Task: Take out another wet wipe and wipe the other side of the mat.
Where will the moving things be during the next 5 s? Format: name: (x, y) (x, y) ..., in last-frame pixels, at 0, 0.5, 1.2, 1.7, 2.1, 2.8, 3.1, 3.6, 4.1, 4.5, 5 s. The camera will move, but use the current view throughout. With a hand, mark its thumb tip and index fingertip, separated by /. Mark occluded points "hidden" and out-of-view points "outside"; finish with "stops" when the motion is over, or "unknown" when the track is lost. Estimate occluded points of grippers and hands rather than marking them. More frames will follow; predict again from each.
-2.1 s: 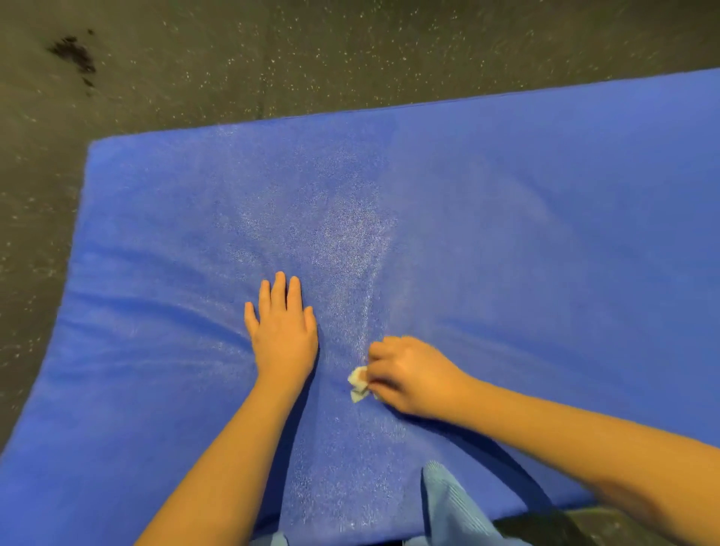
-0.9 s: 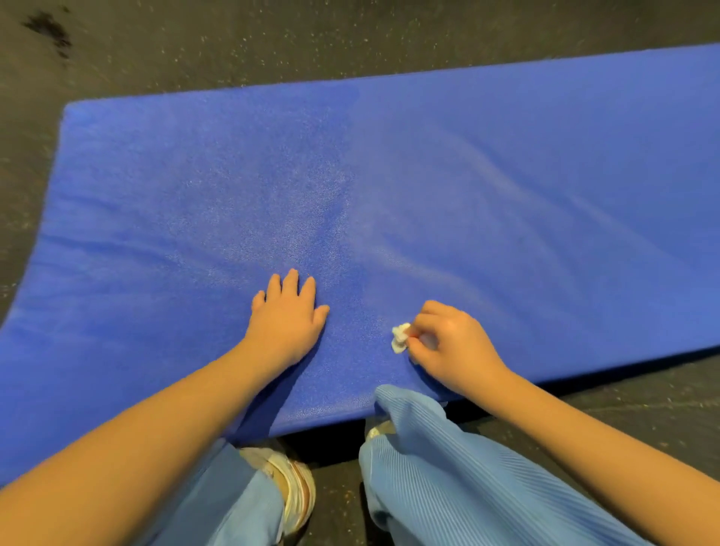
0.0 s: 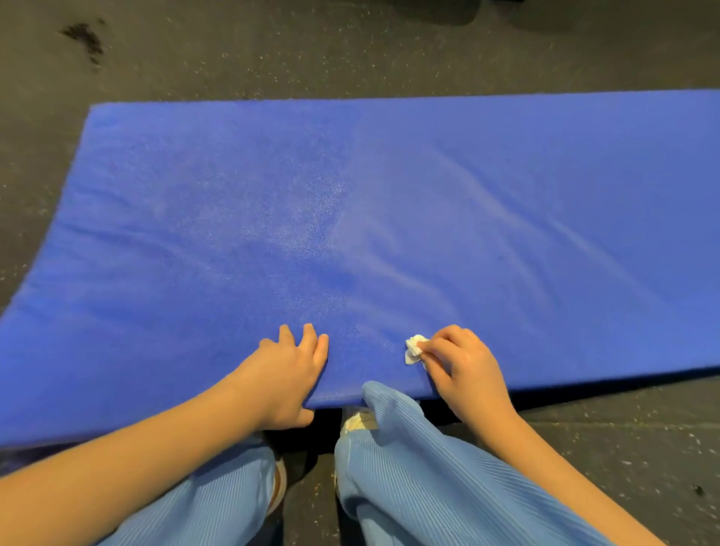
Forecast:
crumpled white wet wipe: (414, 349) (400, 328) (330, 362) (298, 305) (273, 294) (288, 236) (261, 263) (275, 205) (274, 221) (308, 191) (288, 183)
blue padded gym mat: (394, 242) (388, 232) (333, 249) (261, 140) stops
left hand: (315, 402)/(330, 326) (282, 377)/(277, 346) (205, 387)/(231, 342) (223, 343)/(228, 323) (223, 323)/(228, 316) (225, 318)/(221, 310) (229, 310)/(223, 298) (216, 286)/(230, 272) (259, 206)/(250, 197) (256, 208)/(249, 197) (253, 203)/(249, 195)
right hand: (422, 349)/(417, 353) (425, 361)/(401, 321) (351, 356)/(335, 364) (319, 316)/(309, 319) (284, 292)/(295, 299) (303, 239)/(302, 243) (276, 267)/(284, 267) (285, 209)/(296, 212) (296, 245)/(299, 233) (319, 190)/(323, 188) (297, 191)/(301, 189)

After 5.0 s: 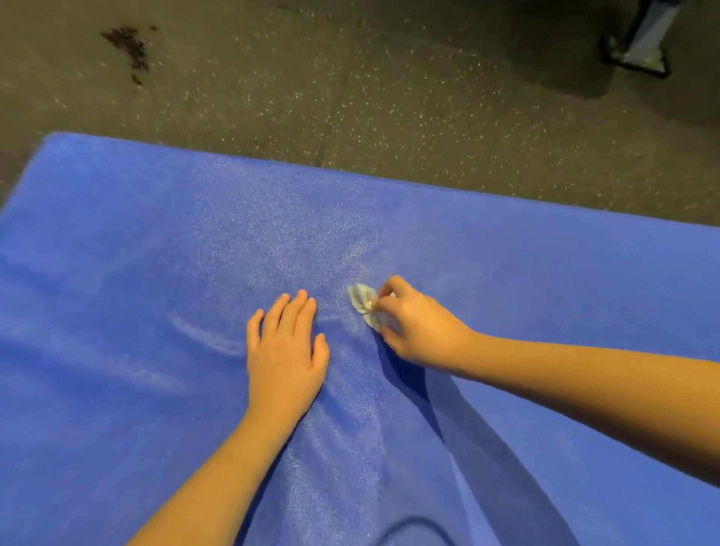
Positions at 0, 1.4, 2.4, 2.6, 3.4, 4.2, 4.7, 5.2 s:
crumpled white wet wipe: (364, 303) (460, 183) (446, 214) (417, 246) (414, 328) (398, 345) (405, 362) (409, 376)
left hand: (315, 330)/(307, 306) (322, 268)/(312, 247) (321, 269)/(311, 248) (321, 270)/(310, 249) (332, 327)/(319, 295) (335, 354)/(324, 317) (337, 355)/(325, 318) (333, 408)/(321, 370)
right hand: (377, 321)/(380, 312) (471, 196)/(471, 197) (461, 227)/(464, 241) (422, 262)/(433, 273) (438, 337)/(436, 344) (407, 359)/(410, 364) (413, 368)/(413, 376) (408, 396)/(413, 406)

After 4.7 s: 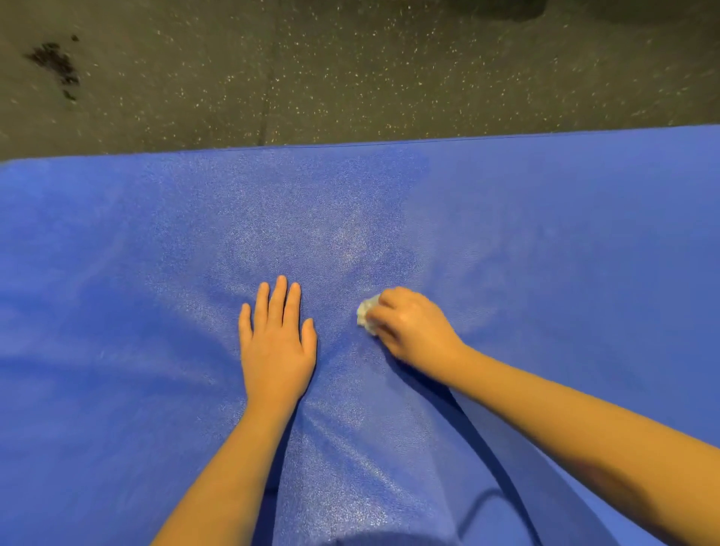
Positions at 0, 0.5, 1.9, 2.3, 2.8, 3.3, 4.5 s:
crumpled white wet wipe: (367, 314) (373, 326) (421, 446) (453, 508) outside (531, 543) (377, 536)
blue padded gym mat: (371, 349) (371, 349) (371, 349) (371, 349) (371, 349) (447, 366) (360, 367)
left hand: (305, 320)/(292, 290) (308, 367)/(296, 337) (326, 511)/(318, 429) (323, 519)/(314, 433) outside/(407, 529) outside outside/(230, 497)
right hand: (373, 318)/(377, 326) (376, 344)/(380, 352) (430, 460)/(424, 464) (460, 528)/(460, 543) outside outside outside

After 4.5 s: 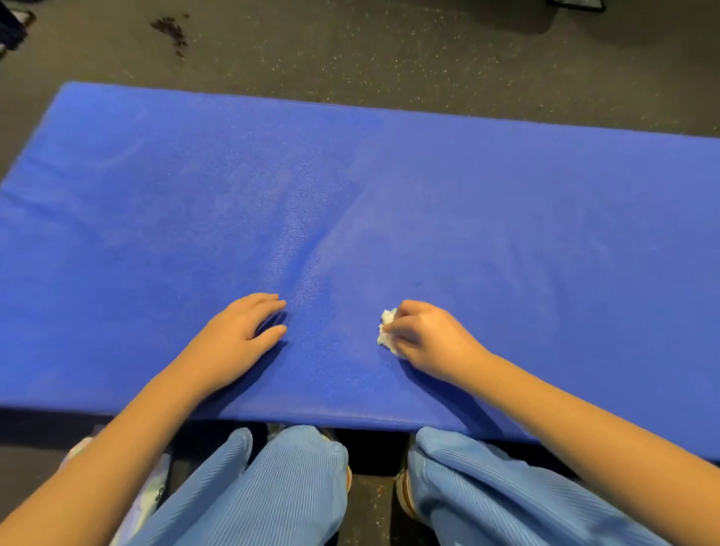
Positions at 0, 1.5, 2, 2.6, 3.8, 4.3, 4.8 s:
crumpled white wet wipe: (387, 331) (340, 267) (337, 244) (315, 238) (365, 186) (368, 146) (359, 137)
left hand: (287, 328)/(284, 307) (289, 310)/(284, 290) (288, 292)/(284, 266) (287, 289)/(285, 265) (327, 191)/(320, 188) (316, 167)/(316, 169) (315, 163)/(308, 158)
right hand: (389, 339)/(388, 343) (349, 271)/(351, 272) (345, 249)/(340, 256) (327, 244)/(330, 247) (380, 197)/(384, 190) (377, 144)/(379, 150) (362, 148)/(359, 153)

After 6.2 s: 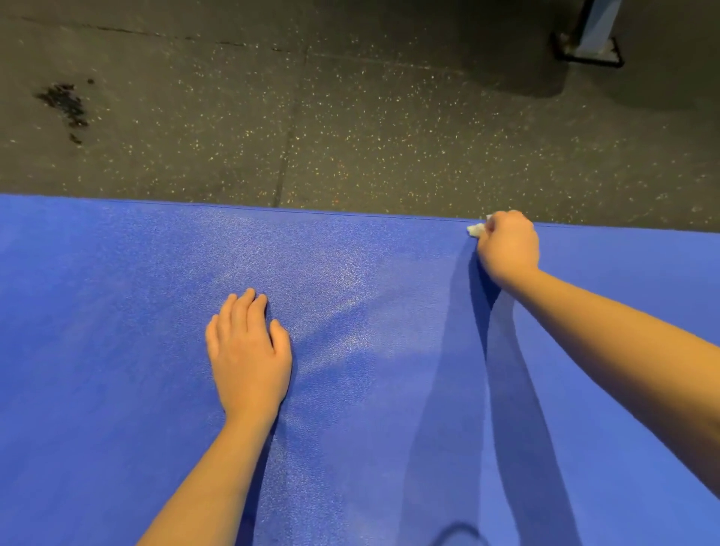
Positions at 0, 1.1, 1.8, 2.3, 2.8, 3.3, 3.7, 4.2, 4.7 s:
crumpled white wet wipe: (477, 230) (397, 254) (379, 305) (394, 284) (352, 372) (338, 424) (320, 456) (350, 451) (371, 500)
left hand: (270, 322)/(257, 301) (271, 322)/(258, 301) (287, 346)/(266, 319) (294, 392)/(275, 362) (297, 403)/(278, 368) (286, 440)/(275, 398) (287, 440)/(277, 400) (290, 507)/(280, 450) (293, 526)/(283, 468)
right hand: (495, 230)/(494, 245) (404, 252)/(409, 255) (389, 313)/(392, 322) (407, 294)/(410, 302) (359, 387)/(355, 391) (356, 437)/(352, 443) (347, 481)/(340, 479) (362, 455)/(361, 466) (380, 494)/(391, 502)

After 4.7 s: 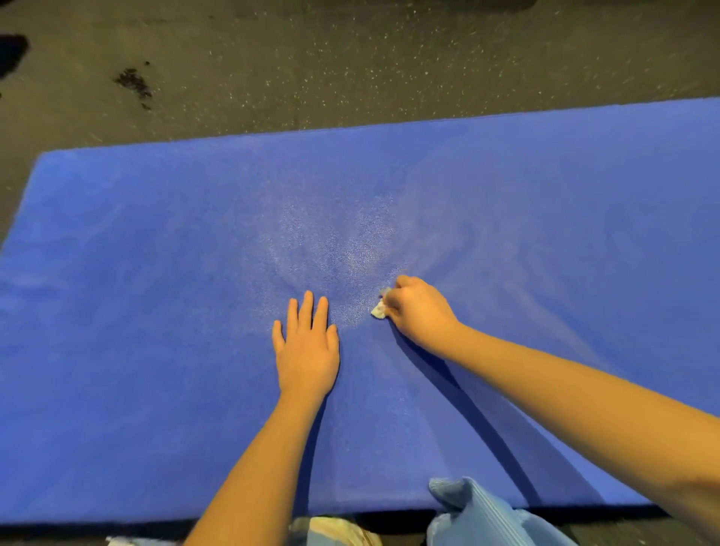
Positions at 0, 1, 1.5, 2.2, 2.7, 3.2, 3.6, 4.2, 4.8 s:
crumpled white wet wipe: (380, 306) (408, 421) (411, 454) (443, 356) (397, 372) (396, 332) (388, 332) (407, 287) (385, 285)
left hand: (329, 323)/(319, 294) (341, 336)/(328, 307) (341, 337)/(328, 308) (358, 337)/(332, 309) (359, 338)/(333, 310) (359, 338)/(333, 309) (360, 338)/(333, 308) (361, 337)/(334, 307) (355, 298)/(337, 282)
right hand: (385, 300)/(395, 309) (415, 425)/(409, 424) (422, 458)/(415, 467) (444, 366)/(438, 366) (406, 386)/(404, 388) (396, 340)/(403, 338) (394, 340)/(403, 340) (403, 280)/(408, 283) (395, 287)/(401, 297)

